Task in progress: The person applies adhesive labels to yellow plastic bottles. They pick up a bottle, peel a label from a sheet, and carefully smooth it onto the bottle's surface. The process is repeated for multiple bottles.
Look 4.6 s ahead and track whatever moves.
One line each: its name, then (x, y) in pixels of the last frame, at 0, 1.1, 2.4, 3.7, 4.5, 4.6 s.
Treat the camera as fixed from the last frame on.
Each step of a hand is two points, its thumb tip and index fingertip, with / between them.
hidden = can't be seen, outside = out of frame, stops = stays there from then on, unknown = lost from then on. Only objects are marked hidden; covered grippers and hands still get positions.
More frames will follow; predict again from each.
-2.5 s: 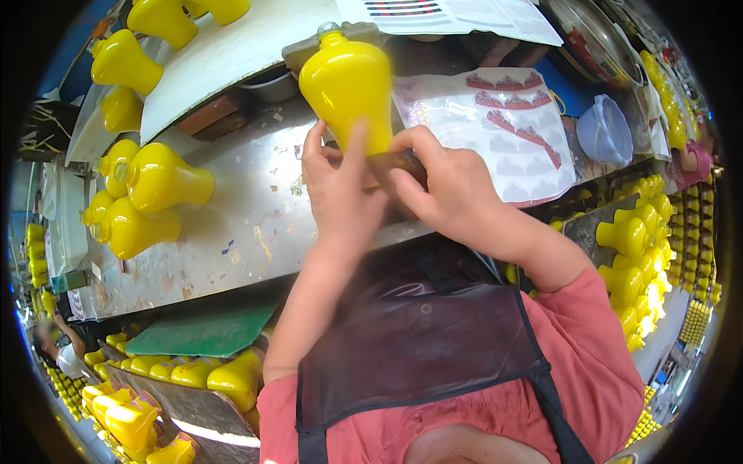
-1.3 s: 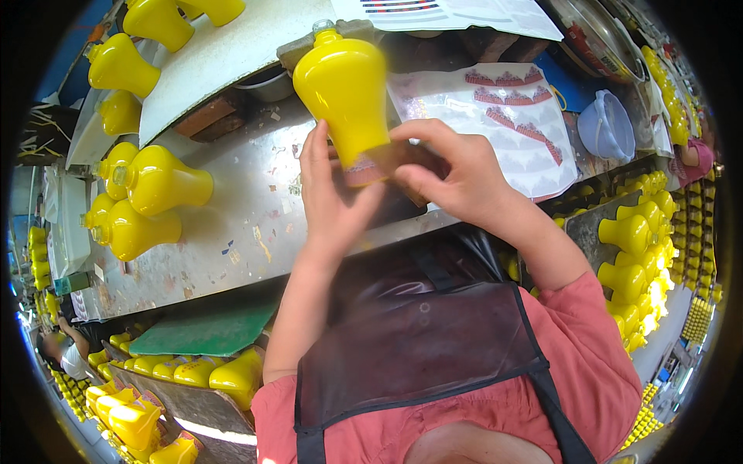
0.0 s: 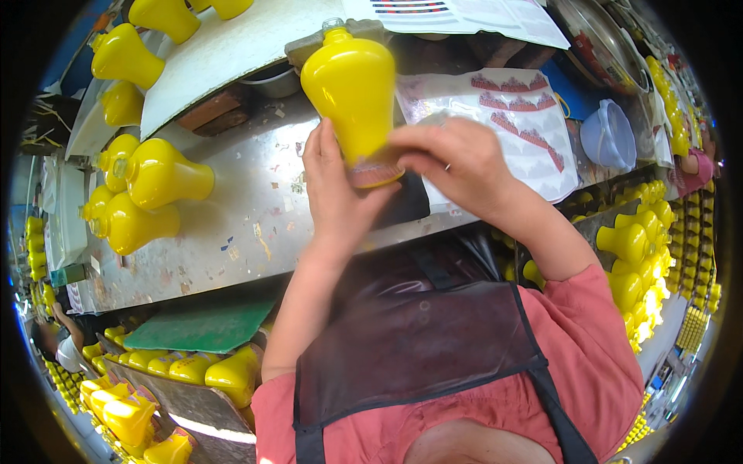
brown flat scraper: (389, 154) (420, 173) (393, 143) (368, 165) (378, 167) (386, 167)
left hand: (385, 180)/(326, 118) (386, 178)/(333, 110) (377, 171)/(322, 112) (365, 184)/(314, 128) (369, 177)/(334, 126) (367, 180)/(338, 128)
right hand: (407, 152)/(399, 132) (427, 158)/(429, 138) (404, 151)/(397, 136) (394, 182)/(384, 173) (408, 195)/(393, 184) (398, 221)/(379, 215)

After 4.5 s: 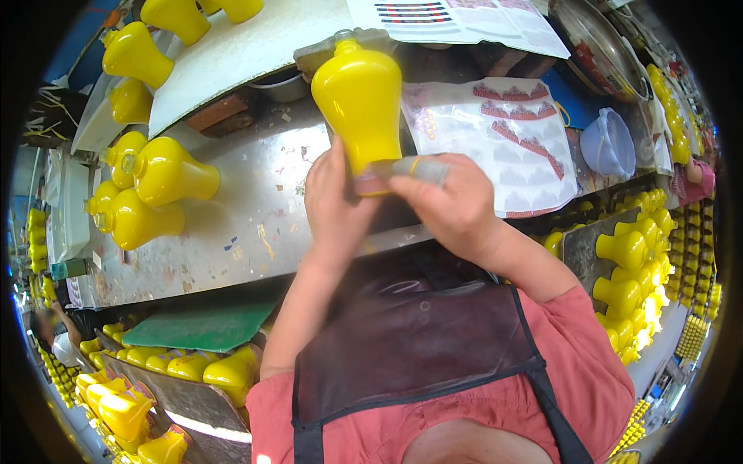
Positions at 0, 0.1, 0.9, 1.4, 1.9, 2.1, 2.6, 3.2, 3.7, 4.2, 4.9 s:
brown flat scraper: (381, 172) (389, 172) (438, 172) (458, 173) (477, 158) (488, 89) (475, 80) (476, 184) (458, 179) (479, 223) (521, 221)
purple floral decal: (423, 122) (423, 122) (423, 122) (423, 122) (423, 122) (423, 122) (423, 122) (423, 122) (432, 120) (452, 152) (454, 179)
left hand: (372, 182)/(340, 131) (370, 185)/(343, 133) (354, 120)/(304, 84) (366, 126)/(309, 90) (354, 136)/(299, 100) (355, 140)/(319, 104) (357, 149)/(317, 107) (357, 119)/(329, 93) (356, 126)/(322, 95) (322, 122)/(310, 103) (450, 190)/(450, 154)
right hand: (409, 199)/(395, 188) (399, 224)/(382, 218) (372, 226)/(367, 216) (437, 126)/(434, 124) (464, 110)/(462, 101) (481, 41)/(480, 32) (459, 32)/(459, 35) (462, 141)/(452, 122) (454, 136)/(444, 120) (471, 189)/(466, 162) (484, 161)/(454, 163)

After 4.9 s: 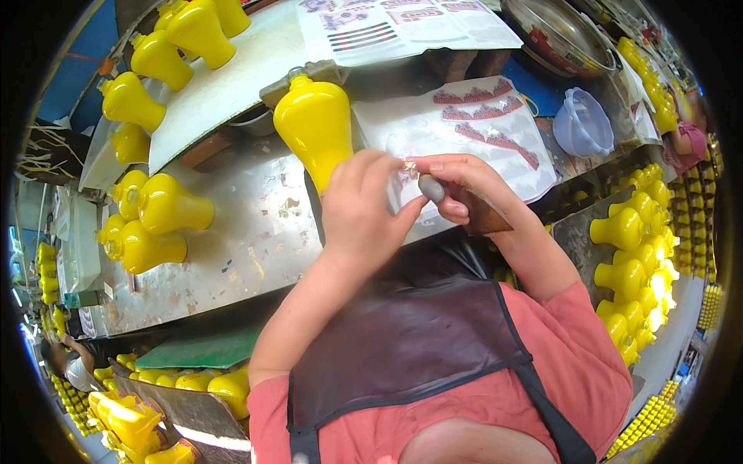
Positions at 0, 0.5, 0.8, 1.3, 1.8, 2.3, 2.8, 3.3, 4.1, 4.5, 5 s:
brown flat scraper: (482, 213) (441, 231) (416, 215) (373, 134) (369, 126) (369, 141) (367, 122) (368, 122) (376, 132) (417, 147) (454, 172)
purple floral decal: (406, 183) (365, 176) (345, 185) (322, 138) (317, 131) (310, 126) (310, 126) (309, 124) (308, 131) (315, 131) (352, 144)
left hand: (408, 194)/(397, 161) (344, 180)/(344, 150) (341, 178)/(326, 143) (317, 148)/(291, 127) (323, 162)/(276, 137) (326, 154)/(271, 124) (303, 112)/(293, 108) (305, 111)/(293, 112) (305, 120)/(296, 117) (319, 124)/(308, 118) (348, 145)/(342, 141)
right hand: (433, 162)/(408, 169) (389, 182)/(380, 131) (359, 173)/(357, 160) (316, 111)/(322, 99) (317, 83)/(317, 76) (320, 105)/(313, 87) (302, 93)/(299, 86) (302, 102)/(300, 96) (317, 112)/(317, 101) (344, 117)/(341, 101) (381, 136)/(371, 121)

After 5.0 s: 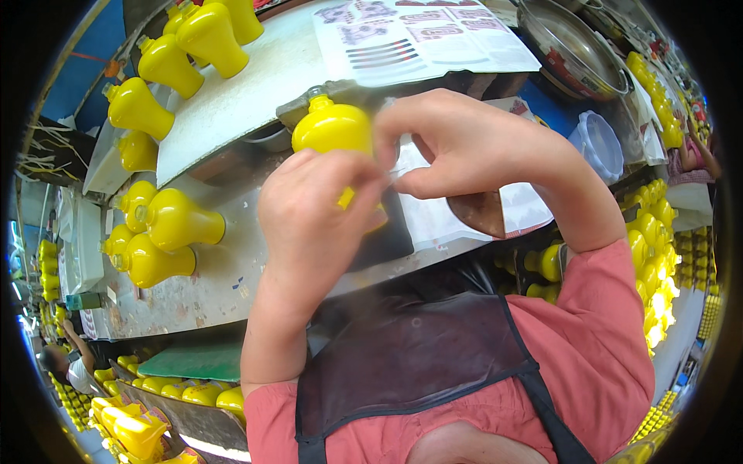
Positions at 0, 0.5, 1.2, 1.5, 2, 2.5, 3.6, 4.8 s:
brown flat scraper: (479, 212) (504, 225) (505, 233) (514, 212) (507, 241) (502, 258) (511, 259) (445, 82)
purple floral decal: (387, 189) (401, 199) (401, 222) (437, 196) (451, 205) stops
left hand: (374, 177)/(369, 176) (382, 203)/(383, 200) (401, 197)/(388, 185) (424, 206)/(418, 194) (422, 232)/(425, 226) (440, 230)/(449, 214) (441, 230)/(451, 210) (337, 181)/(310, 148)
right hand: (410, 172)/(399, 155) (427, 193)/(423, 177) (419, 205)/(410, 188) (444, 174)/(443, 168) (480, 217)/(471, 215) (487, 226)/(478, 217) (498, 232)/(485, 221) (433, 49)/(429, 47)

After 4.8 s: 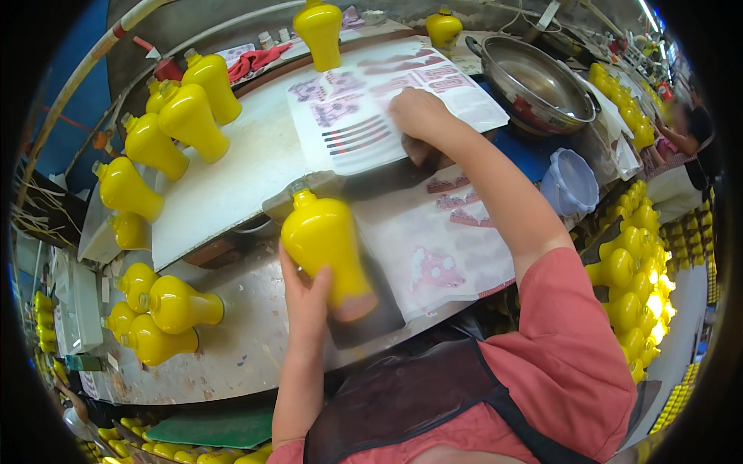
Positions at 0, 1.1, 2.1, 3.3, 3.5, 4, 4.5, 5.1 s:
brown flat scraper: (418, 150) (452, 192) hidden (406, 295) (403, 303) (400, 303) (400, 304) (378, 275)
rectangular red text decal: (395, 100) (389, 178) (325, 257) (330, 249) (330, 249) (331, 246) (331, 247) (326, 250)
left hand: (326, 267)/(298, 235) (331, 264)/(301, 228) (339, 261)/(273, 229) (322, 279)/(288, 243) (323, 275)/(286, 243) (333, 275)/(289, 242) (334, 276)/(289, 243) (345, 266)/(285, 233)
right hand: (404, 118)/(400, 115) (389, 165)/(387, 172) (363, 276)/(339, 253) (361, 265)/(360, 204) (361, 267)/(363, 203) (357, 271)/(360, 205) (357, 273)/(360, 206) (321, 233)/(328, 190)

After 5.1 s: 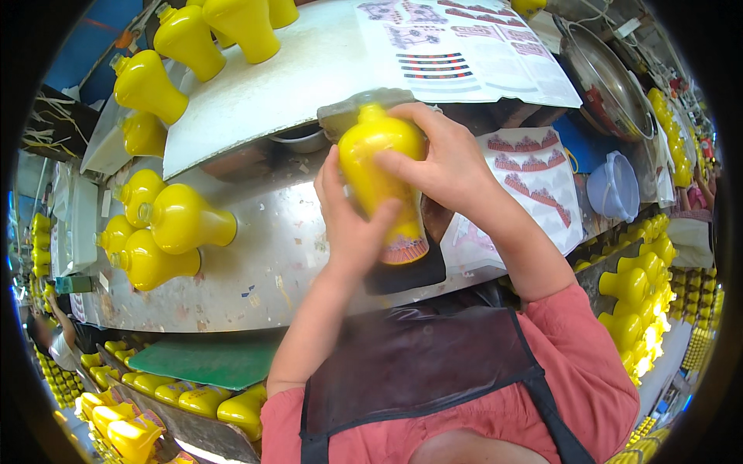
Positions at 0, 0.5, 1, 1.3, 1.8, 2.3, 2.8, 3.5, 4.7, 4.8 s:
brown flat scraper: (437, 218) (436, 219) (444, 216) (447, 215) (453, 144) (396, 249) (440, 248) (447, 245) (426, 226) (426, 226)
left hand: (397, 201)/(331, 151) (399, 201)/(333, 151) (401, 204)/(336, 151) (402, 204)/(337, 152) (399, 201)/(334, 147) (367, 207)/(332, 165) (370, 210)/(334, 167) (370, 206)/(335, 168) (359, 137)/(355, 127) (360, 137)/(357, 126)
right hand: (384, 156)/(397, 112) (385, 155)/(398, 111) (397, 175)/(375, 139) (402, 176)/(380, 138) (460, 137)/(441, 119) (423, 252)/(412, 243) (405, 207)/(407, 164) (416, 200)/(404, 175) (395, 175)/(385, 128) (395, 176)/(385, 127)

